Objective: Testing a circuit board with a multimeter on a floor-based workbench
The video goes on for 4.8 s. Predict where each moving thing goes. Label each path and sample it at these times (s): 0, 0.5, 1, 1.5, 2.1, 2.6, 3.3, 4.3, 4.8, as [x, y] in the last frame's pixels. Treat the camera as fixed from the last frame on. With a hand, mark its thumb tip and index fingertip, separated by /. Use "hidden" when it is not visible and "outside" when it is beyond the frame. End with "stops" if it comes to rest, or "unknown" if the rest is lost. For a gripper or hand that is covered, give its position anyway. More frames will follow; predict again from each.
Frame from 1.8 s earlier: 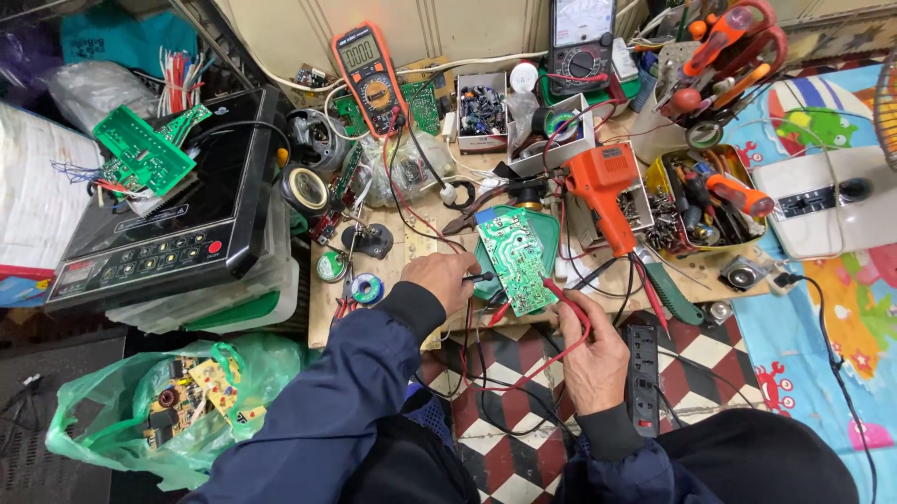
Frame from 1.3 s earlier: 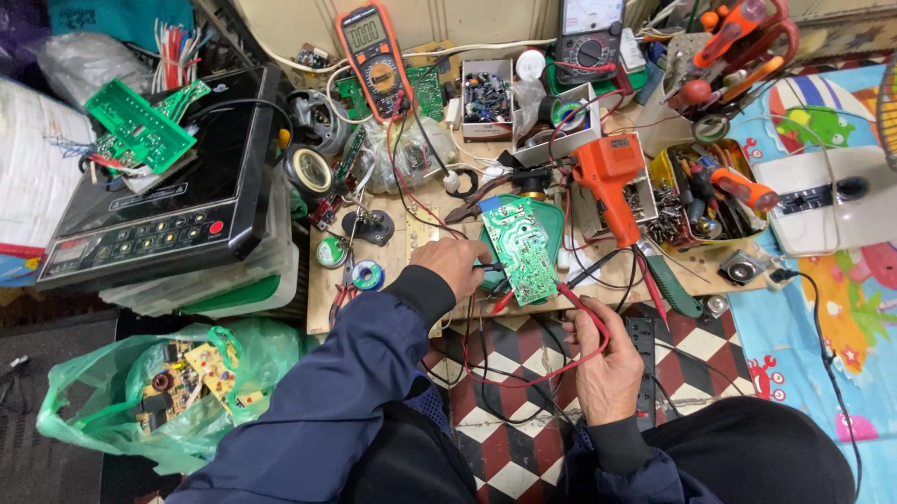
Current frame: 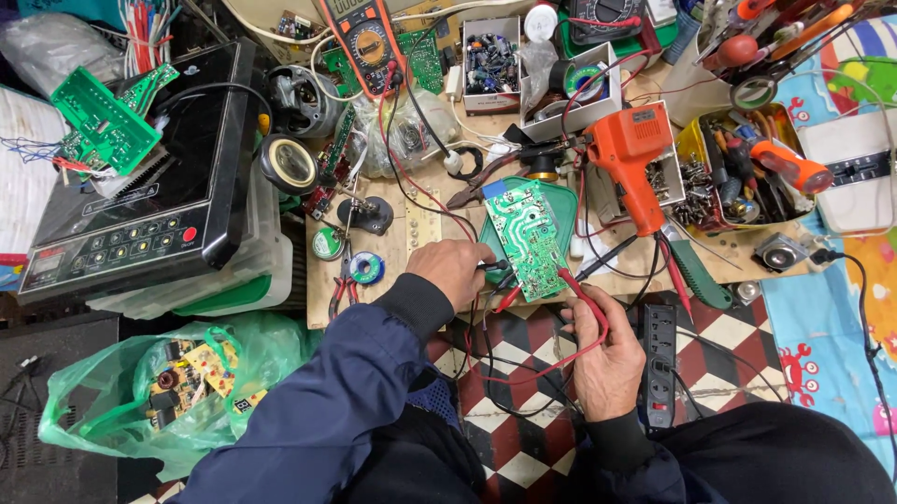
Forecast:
red multimeter probe: [579, 290] [578, 289] [577, 289] [575, 292] [573, 295] [567, 301] stops
right hand: [576, 309]/[579, 289] [575, 309]/[578, 289] [576, 309]/[578, 289] [574, 311]/[576, 291] [579, 310]/[577, 293] [577, 314]/[570, 299] [575, 313]/[571, 298] [573, 315]/[568, 302] [569, 320]/[567, 304]

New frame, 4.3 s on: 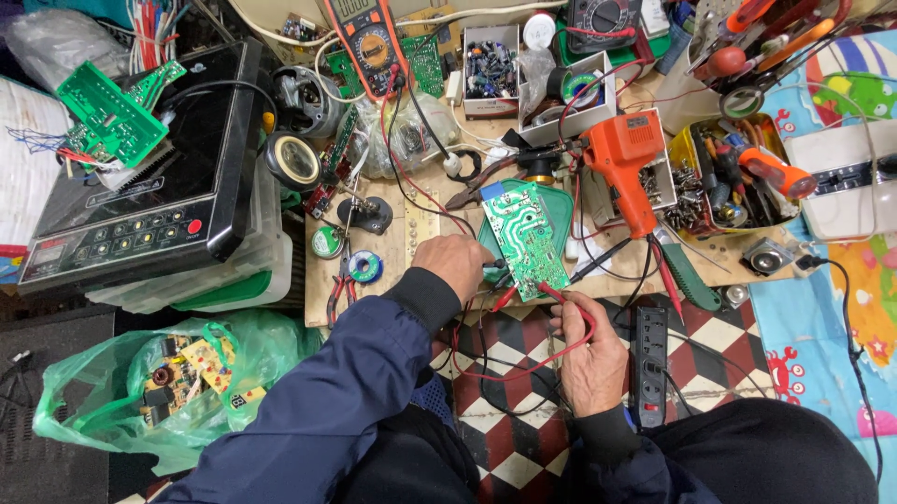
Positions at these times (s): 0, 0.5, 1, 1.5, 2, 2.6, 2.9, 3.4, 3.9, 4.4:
right hand: [569, 311]/[564, 298] [565, 317]/[563, 302] [562, 318]/[563, 301] [566, 322]/[569, 305] [570, 322]/[573, 306] [565, 320]/[572, 302] [570, 319]/[568, 304] [563, 319]/[560, 303] [556, 319]/[554, 304] [550, 321]/[551, 304]

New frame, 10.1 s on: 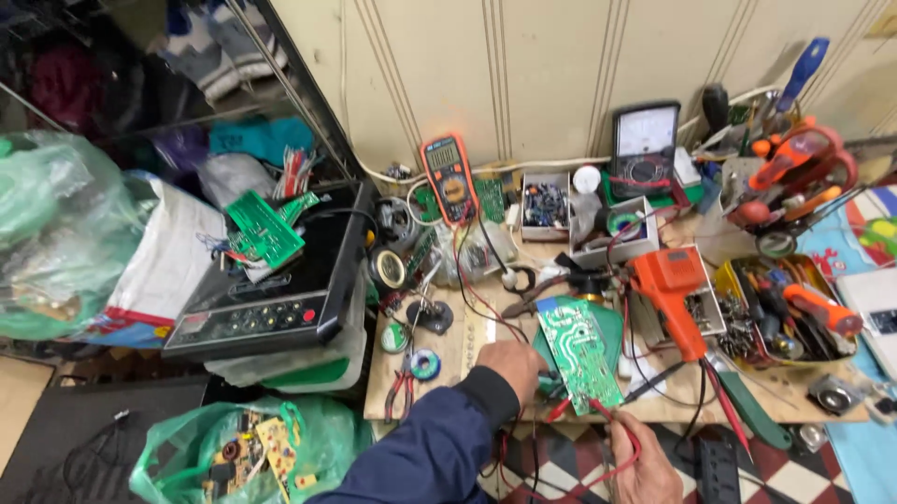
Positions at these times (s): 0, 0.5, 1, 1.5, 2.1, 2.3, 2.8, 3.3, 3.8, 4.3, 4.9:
red multimeter probe: [608, 414] [610, 415] [607, 408] [605, 405] [605, 405] [607, 405] [608, 406] [623, 417] [518, 423] [494, 426] [462, 442]
black multimeter probe: [549, 374] [548, 370] [549, 370] [546, 368] [547, 370] [546, 370] [547, 370] [547, 355] [536, 403] [507, 408] [476, 430]
left hand: [530, 371]/[538, 372] [528, 368]/[532, 371] [530, 367]/[537, 369] [527, 366]/[538, 367] [527, 366]/[538, 369] [525, 366]/[538, 367] [527, 366]/[539, 367] [537, 368]/[538, 353] [519, 417]/[526, 406] [501, 421]/[499, 412] [472, 451]/[475, 440]
right hand: [614, 432]/[616, 416] [613, 432]/[615, 413] [614, 425]/[615, 410] [612, 421]/[612, 408] [618, 420]/[614, 408] [620, 419]/[616, 409] [619, 420]/[617, 408] [624, 454]/[634, 434] outside/[609, 474] outside/[745, 496] [716, 502]/[711, 491]

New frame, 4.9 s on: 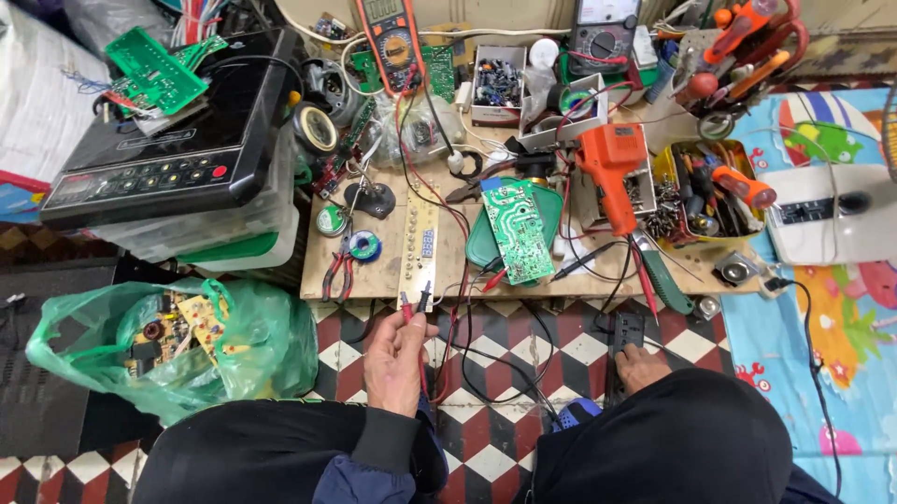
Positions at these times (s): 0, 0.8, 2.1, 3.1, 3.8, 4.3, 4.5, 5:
red multimeter probe: [408, 315] [417, 313] [550, 388] [550, 388] [550, 388] hidden hidden hidden
black multimeter probe: [422, 304] [432, 300] [522, 412] [522, 412] [522, 412] hidden hidden hidden
red and black alligator clip lead: [493, 277] [493, 277] [493, 277] [509, 272] [507, 281] [518, 281] [540, 288] [559, 281]
left hand: [418, 323]/[421, 315] [426, 324]/[430, 317] [502, 309]/[498, 312] [494, 280]/[497, 282] [494, 295]/[495, 292] [523, 312]/[519, 282] [544, 327]/[544, 289] [537, 343]/[541, 319]
right hand: [627, 370]/[623, 362] [615, 368]/[621, 366] [688, 305]/[686, 292] [525, 277]/[566, 250] [527, 288]/[563, 257] [540, 303]/[551, 293] [554, 309]/[546, 318] [555, 299]/[531, 296]

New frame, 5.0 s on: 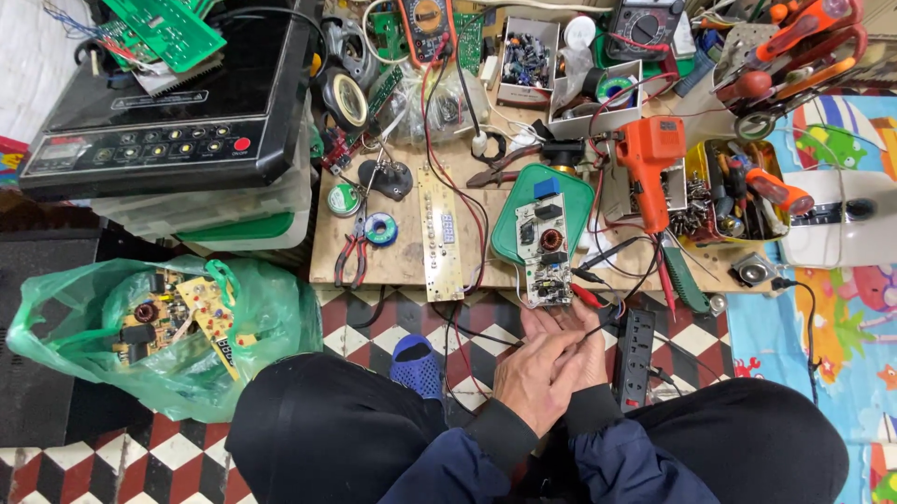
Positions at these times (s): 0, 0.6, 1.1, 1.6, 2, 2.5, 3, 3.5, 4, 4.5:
red and black alligator clip lead: [586, 288] [586, 288] [586, 288] [586, 288] [537, 297] [513, 301] [513, 301] [512, 301] [522, 300] [588, 291]
left hand: [574, 363]/[578, 337] [550, 326]/[544, 291] [556, 321]/[552, 290] [557, 322]/[553, 289] [509, 299]/[522, 288] [522, 310]/[516, 305] [523, 308]/[519, 303] [520, 310]/[517, 305] [511, 292]/[518, 302] [526, 303]/[519, 291]
right hand: [577, 307]/[549, 300] [579, 308]/[550, 306] [579, 309]/[557, 309] [580, 307]/[562, 311] [546, 306]/[571, 306] [528, 304]/[561, 299] [532, 307]/[564, 297] [531, 307]/[562, 297] [535, 308]/[571, 300] [577, 304]/[570, 310]

